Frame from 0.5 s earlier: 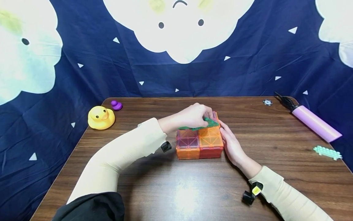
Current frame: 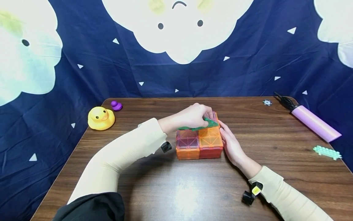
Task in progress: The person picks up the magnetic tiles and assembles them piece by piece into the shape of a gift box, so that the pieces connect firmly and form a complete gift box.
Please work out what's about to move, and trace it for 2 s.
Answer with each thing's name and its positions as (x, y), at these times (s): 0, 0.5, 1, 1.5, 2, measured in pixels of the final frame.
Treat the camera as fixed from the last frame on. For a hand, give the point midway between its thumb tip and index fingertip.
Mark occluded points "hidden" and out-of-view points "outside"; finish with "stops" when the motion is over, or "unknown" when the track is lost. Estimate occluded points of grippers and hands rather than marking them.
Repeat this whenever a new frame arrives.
left hand: (205, 122) (205, 121) (202, 105) (163, 130) (172, 137)
right hand: (214, 124) (214, 124) (214, 125) (215, 131) (215, 131)

